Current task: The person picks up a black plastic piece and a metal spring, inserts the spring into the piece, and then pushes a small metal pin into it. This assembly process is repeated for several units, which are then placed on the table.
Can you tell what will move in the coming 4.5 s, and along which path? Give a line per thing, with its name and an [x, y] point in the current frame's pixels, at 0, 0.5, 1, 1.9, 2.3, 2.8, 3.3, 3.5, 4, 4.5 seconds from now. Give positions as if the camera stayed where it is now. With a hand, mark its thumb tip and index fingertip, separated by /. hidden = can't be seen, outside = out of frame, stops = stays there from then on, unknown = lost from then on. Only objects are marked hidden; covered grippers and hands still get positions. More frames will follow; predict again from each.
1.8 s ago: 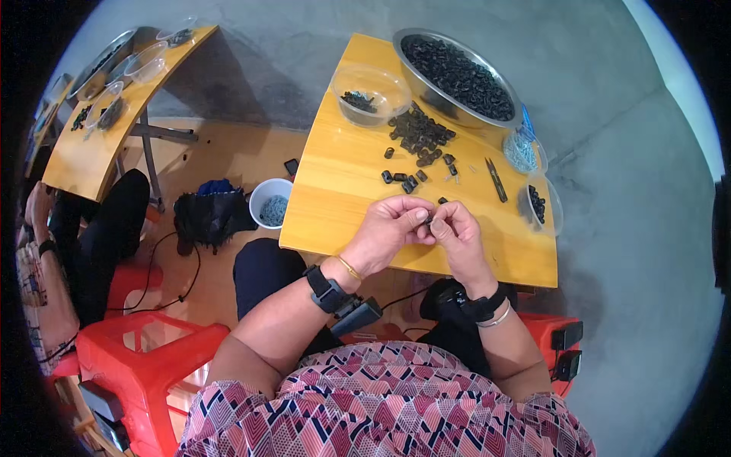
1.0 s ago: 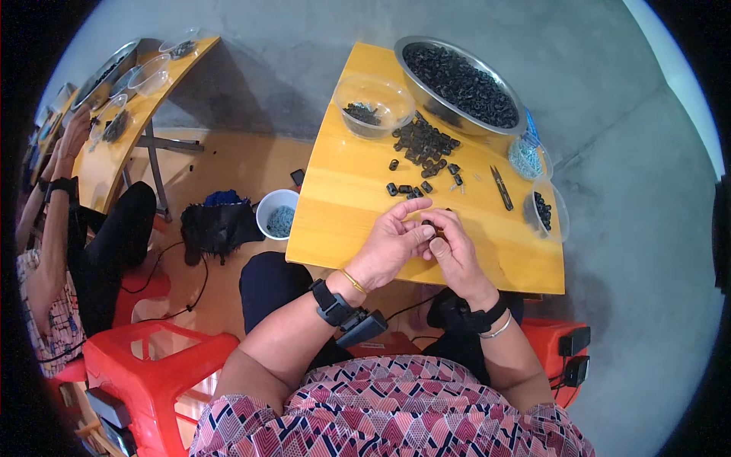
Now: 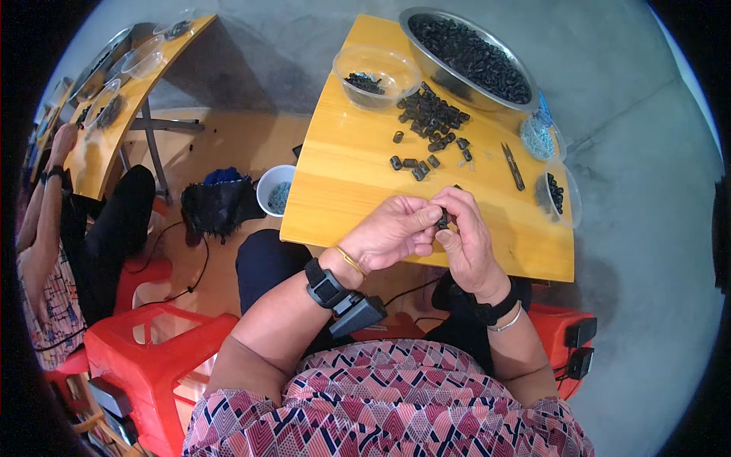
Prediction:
black plastic cord lock: [442, 218] [444, 215] [444, 203] hidden hidden hidden hidden hidden hidden hidden
left hand: [435, 206]/[443, 220] [435, 208]/[443, 218] [430, 198]/[441, 204] [439, 202]/[454, 206] [434, 205]/[448, 212] [433, 207]/[450, 212] stops
right hand: [439, 231]/[440, 201] [433, 226]/[437, 197] [447, 212]/[452, 201] [574, 193]/[578, 187] [482, 159]/[481, 154] [456, 155]/[454, 148] [468, 153]/[467, 152] [474, 154]/[472, 153] [451, 141]/[445, 133] [442, 143]/[438, 138]

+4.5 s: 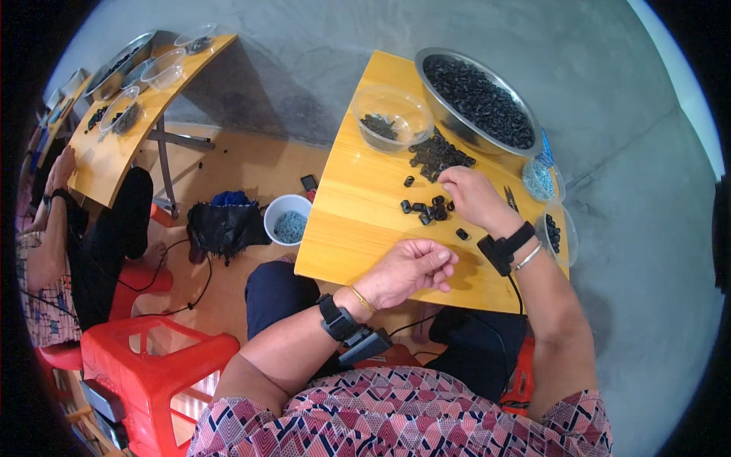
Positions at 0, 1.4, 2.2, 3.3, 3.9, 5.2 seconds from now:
bunch of black plastic barrels: [435, 167] [435, 167] [435, 167] [437, 172] [441, 195] [451, 200]
right hand: [448, 188]/[445, 182] [483, 138]/[479, 135] [479, 199]/[476, 193] [453, 192]/[444, 175] [446, 187]/[424, 167] [476, 210]/[475, 204]

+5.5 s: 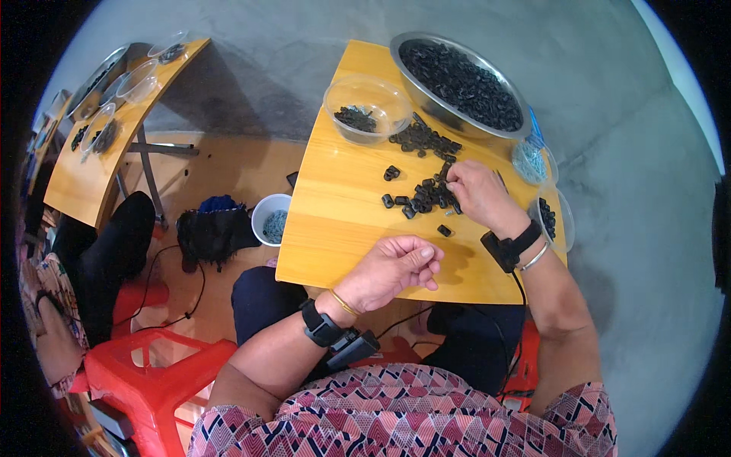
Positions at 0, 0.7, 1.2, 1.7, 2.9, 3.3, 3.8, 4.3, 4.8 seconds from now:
black plastic barrel: [444, 231] [444, 231] [444, 231] [444, 231] [435, 247] [441, 264] [430, 245] stops
small metal spring: hidden hidden hidden hidden hidden hidden hidden [465, 220] [445, 246]
left hand: [427, 249]/[439, 255] [428, 249]/[440, 256] [427, 249]/[440, 256] [427, 249]/[440, 255] [426, 245]/[436, 244] [435, 262]/[445, 258] [423, 241]/[434, 237] stops
right hand: [454, 186]/[454, 181] [442, 177]/[443, 173] [453, 177]/[458, 174] [476, 221]/[475, 214] [454, 255]/[453, 239] [452, 267]/[451, 259] [461, 220]/[463, 213] [466, 223]/[462, 215] [450, 247]/[450, 238]

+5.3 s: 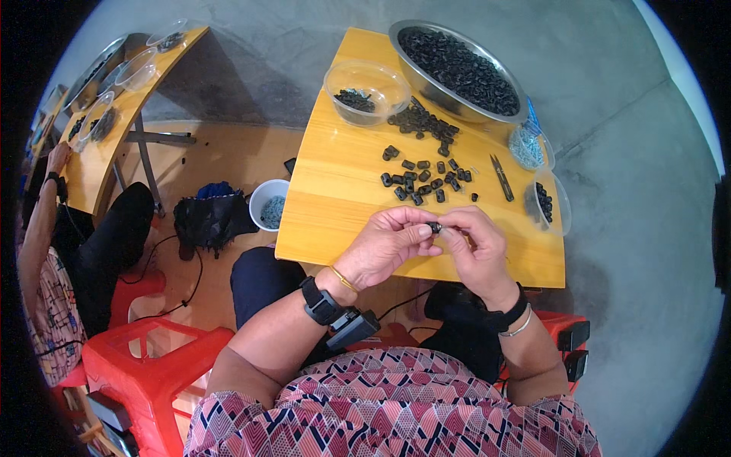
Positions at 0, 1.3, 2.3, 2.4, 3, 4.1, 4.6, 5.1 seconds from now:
small black plastic plunger: [474, 197] [474, 197] [454, 220] [454, 222] [443, 226] [438, 239] hidden hidden
left hand: [425, 227]/[435, 219] [425, 230]/[435, 222] [423, 222]/[433, 214] [423, 222]/[433, 214] [424, 223]/[434, 216] [428, 225]/[437, 201] [431, 231]/[437, 204] [427, 225]/[440, 231]
right hand: [448, 228]/[449, 222] [491, 194]/[491, 193] [462, 221]/[456, 212] [460, 223]/[454, 214] [448, 232]/[446, 221] [440, 245]/[431, 216] [436, 245]/[428, 219] [432, 250]/[427, 224]

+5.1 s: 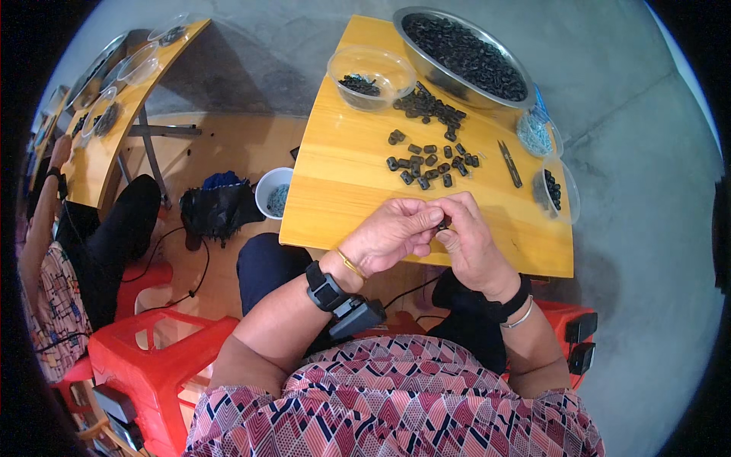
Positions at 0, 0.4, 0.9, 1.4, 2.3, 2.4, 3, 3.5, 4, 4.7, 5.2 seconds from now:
black plastic barrel: [443, 223] [440, 218] [439, 216] [441, 213] [447, 208] [446, 209] hidden hidden hidden hidden hidden
right hand: [439, 235]/[433, 207] [436, 228]/[437, 197] [435, 226]/[435, 193] [430, 219]/[432, 199] [458, 212]/[458, 202] [460, 213]/[459, 203] [501, 175]/[501, 167] [467, 170]/[462, 160] [458, 177]/[457, 166] [467, 184]/[472, 177] [472, 189]/[478, 185]

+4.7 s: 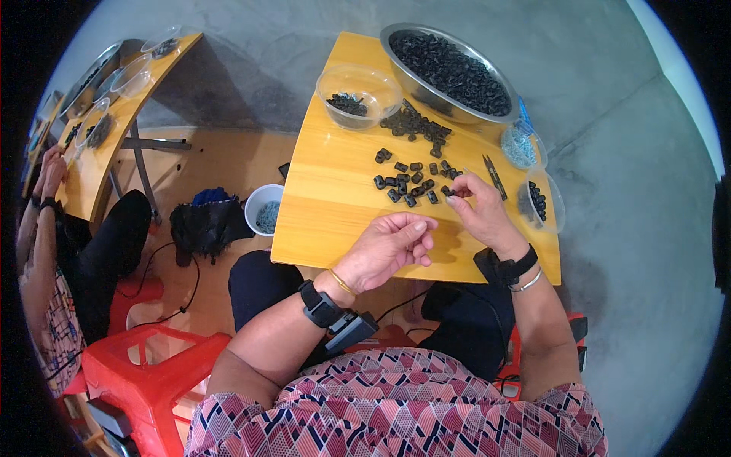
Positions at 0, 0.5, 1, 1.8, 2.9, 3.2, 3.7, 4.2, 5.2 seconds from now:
black plastic barrel: [445, 191] [445, 191] [445, 191] [438, 218] [424, 222] [425, 221] [428, 227] [424, 219] [424, 220]
small black plastic plunger: [452, 193] [458, 200] [458, 200] hidden hidden hidden hidden [459, 201] [447, 215]
right hand: [453, 200]/[458, 192] [459, 204]/[464, 199] [463, 178]/[464, 177] [452, 222]/[453, 211] [458, 195]/[461, 196] [444, 220]/[447, 217] [438, 228]/[440, 222] [468, 206]/[470, 203] [451, 218]/[453, 213]

